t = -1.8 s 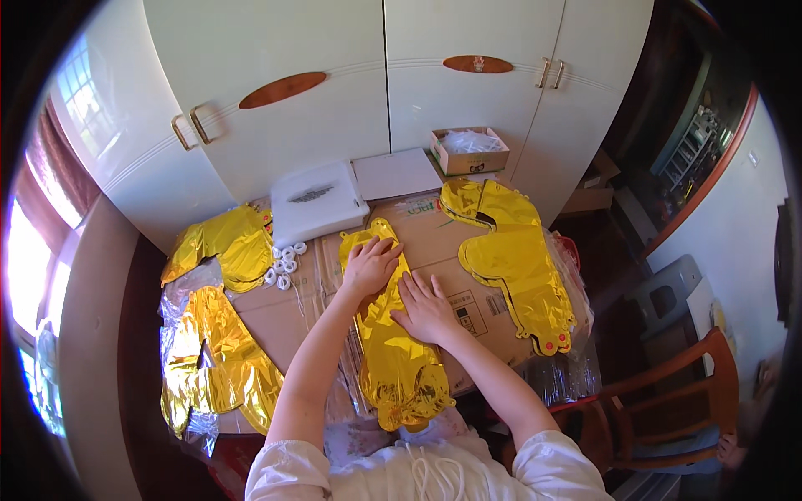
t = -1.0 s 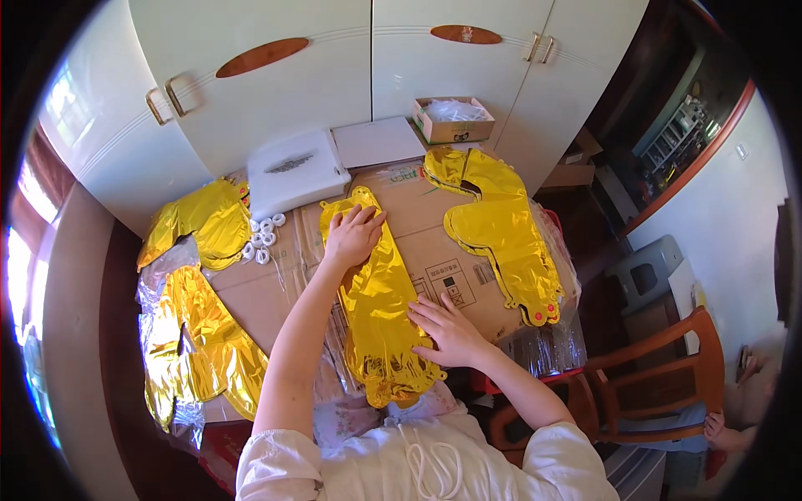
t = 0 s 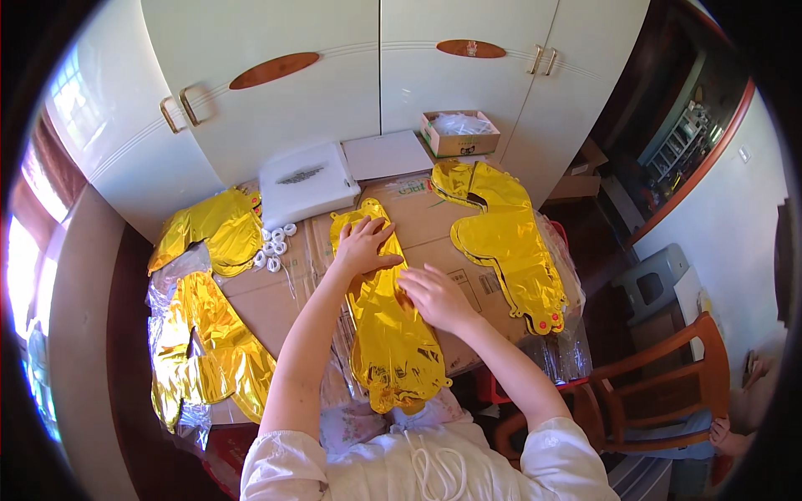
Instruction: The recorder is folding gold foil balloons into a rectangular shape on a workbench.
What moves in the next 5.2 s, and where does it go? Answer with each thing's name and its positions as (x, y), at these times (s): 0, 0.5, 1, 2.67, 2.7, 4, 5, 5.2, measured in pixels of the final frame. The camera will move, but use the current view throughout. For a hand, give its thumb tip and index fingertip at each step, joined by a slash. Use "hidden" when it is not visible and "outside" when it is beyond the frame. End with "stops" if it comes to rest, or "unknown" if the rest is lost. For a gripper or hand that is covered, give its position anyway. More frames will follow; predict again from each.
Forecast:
left hand: (400, 261)/(391, 225) (401, 262)/(393, 226) (345, 311)/(347, 294) (370, 366)/(384, 359) (370, 364)/(384, 357) (391, 316)/(381, 302) (375, 328)/(377, 309) (376, 327)/(376, 310)
right hand: (410, 297)/(404, 285) (410, 325)/(396, 314) (406, 330)/(390, 320) (408, 330)/(391, 323) (408, 329)/(391, 321) (422, 331)/(415, 306) (431, 359)/(421, 350) (432, 355)/(422, 350)

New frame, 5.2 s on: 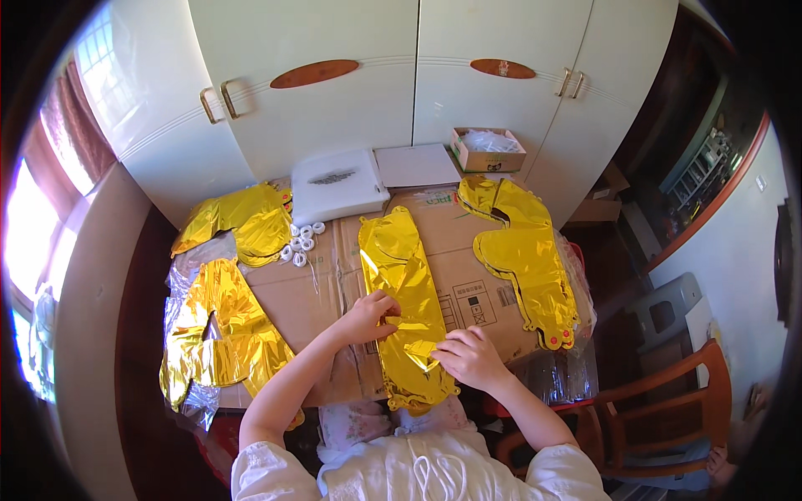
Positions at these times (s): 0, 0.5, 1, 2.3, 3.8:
left hand: (394, 328)/(395, 312) (394, 327)/(397, 307) (387, 362)/(402, 348) (394, 348)/(389, 318) (398, 349)/(392, 320)
right hand: (446, 360)/(437, 354) (461, 334)/(460, 302) (436, 404)/(425, 334) (435, 345)/(434, 316) (431, 345)/(429, 334)

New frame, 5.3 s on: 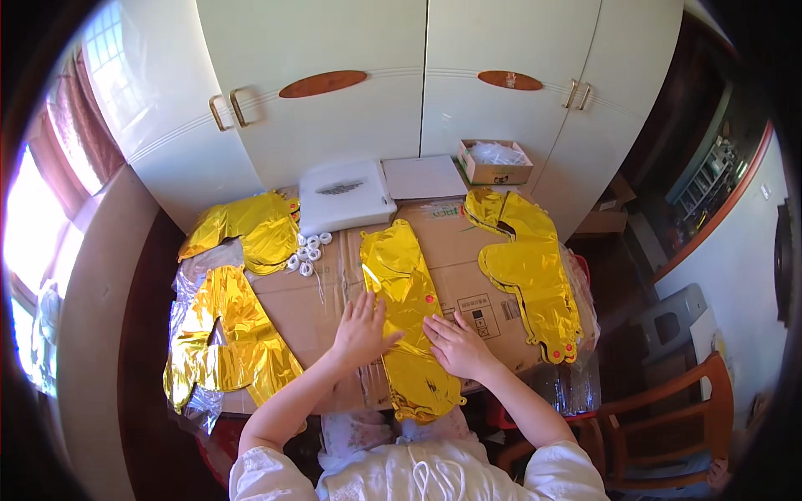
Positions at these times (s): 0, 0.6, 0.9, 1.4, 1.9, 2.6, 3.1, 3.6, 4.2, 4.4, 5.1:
left hand: (400, 331)/(380, 295) (408, 350)/(415, 317) (409, 355)/(410, 320) (392, 418)/(412, 366) (385, 373)/(383, 327) (387, 377)/(396, 344) (374, 367)/(398, 345) (377, 378)/(398, 346) (384, 363)/(399, 348) stops
right hand: (433, 348)/(427, 327) (435, 333)/(427, 312) (439, 343)/(431, 320) (463, 404)/(439, 362) (455, 369)/(449, 333) (461, 364)/(449, 338) (450, 355)/(436, 353) (448, 351)/(437, 347) (450, 341)/(433, 327) (442, 334)/(427, 316) (434, 345)/(424, 323)

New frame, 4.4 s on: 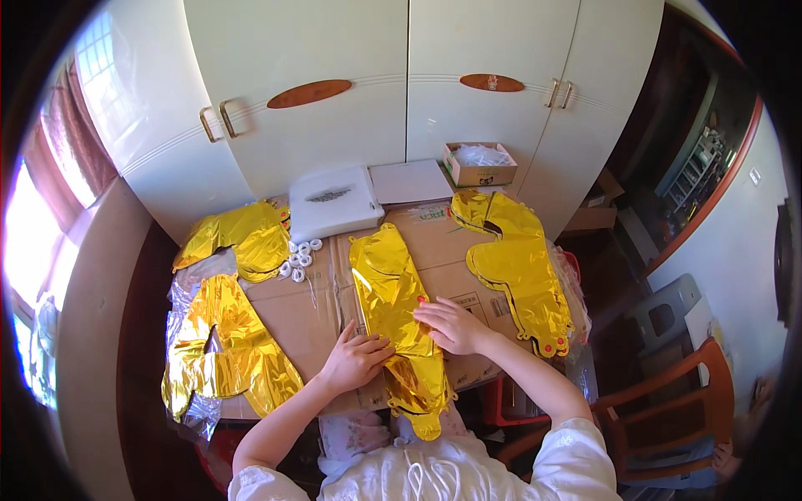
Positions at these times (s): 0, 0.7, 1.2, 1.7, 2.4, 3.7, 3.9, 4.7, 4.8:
folded gold foil balloon stack: (397, 323) (398, 325) (398, 327) (397, 311) (391, 289) stops
left hand: (378, 365)/(392, 350) (382, 365)/(395, 353) (379, 365)/(393, 352) (374, 356)/(385, 349) (375, 328)/(363, 311) (373, 320)/(371, 320) (371, 321)/(370, 319) (372, 322)/(375, 305) (373, 322)/(375, 306)
right hand: (434, 334)/(418, 317) (427, 345)/(416, 323) (431, 352)/(419, 326) (444, 350)/(433, 340) (426, 317)/(433, 307) (425, 317)/(427, 311) (431, 323)/(434, 309) (426, 327)/(426, 317) (421, 330)/(416, 317)

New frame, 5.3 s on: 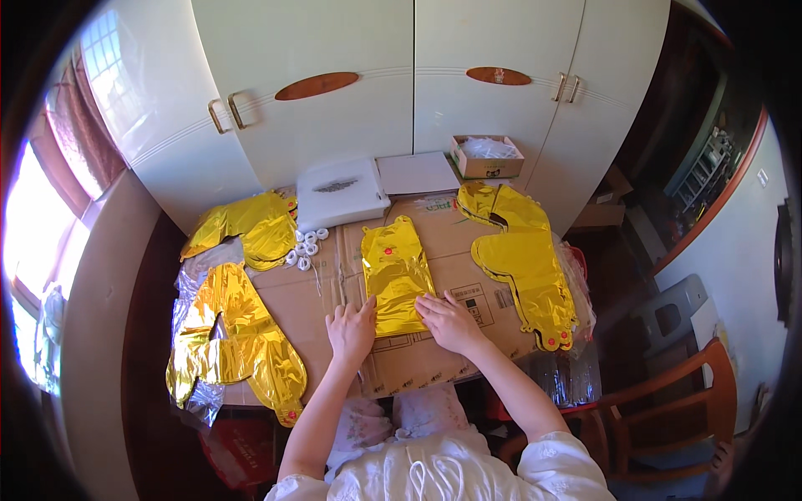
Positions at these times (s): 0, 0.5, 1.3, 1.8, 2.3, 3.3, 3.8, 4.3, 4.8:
left hand: (371, 313)/(370, 299) (422, 359)/(405, 318) (382, 329)/(367, 311) (383, 325)/(372, 327) (382, 316)/(373, 317) stops
right hand: (426, 320)/(419, 305) (425, 320)/(423, 304) (432, 318)/(445, 316) (432, 313)/(444, 312) (433, 308)/(441, 304) (432, 308)/(436, 293) (431, 302)/(434, 280) (432, 303)/(427, 293) (432, 305)/(425, 294)

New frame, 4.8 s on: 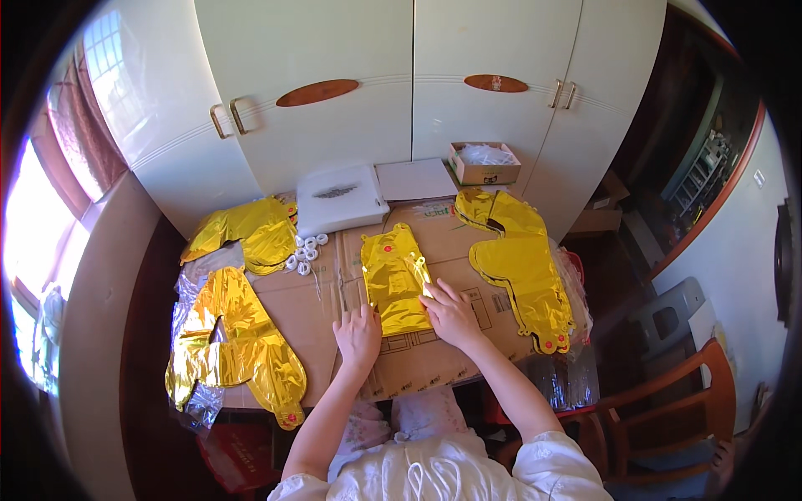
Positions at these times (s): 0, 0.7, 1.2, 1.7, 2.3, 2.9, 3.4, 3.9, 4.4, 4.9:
folded gold foil balloon stack: (397, 282) (398, 281) (397, 281) (394, 272) (393, 263) (396, 299) (400, 303) (400, 304) (400, 307) (401, 290)
left hand: (376, 317)/(369, 317) (422, 349)/(416, 313) (421, 349)/(415, 313) (385, 321)/(391, 306) (373, 281)/(379, 278) (377, 343)/(391, 328) (377, 351)/(396, 337) (373, 352)/(396, 338) (373, 353)/(396, 340) (379, 330)/(390, 319)
right hand: (430, 310)/(423, 298) (437, 307)/(435, 290) (437, 328)/(427, 317) (430, 302)/(427, 300) (426, 268)/(422, 262) (433, 338)/(428, 331) (437, 297)/(434, 293) (435, 290)/(422, 285) (426, 291)/(425, 288) (426, 296)/(418, 291)

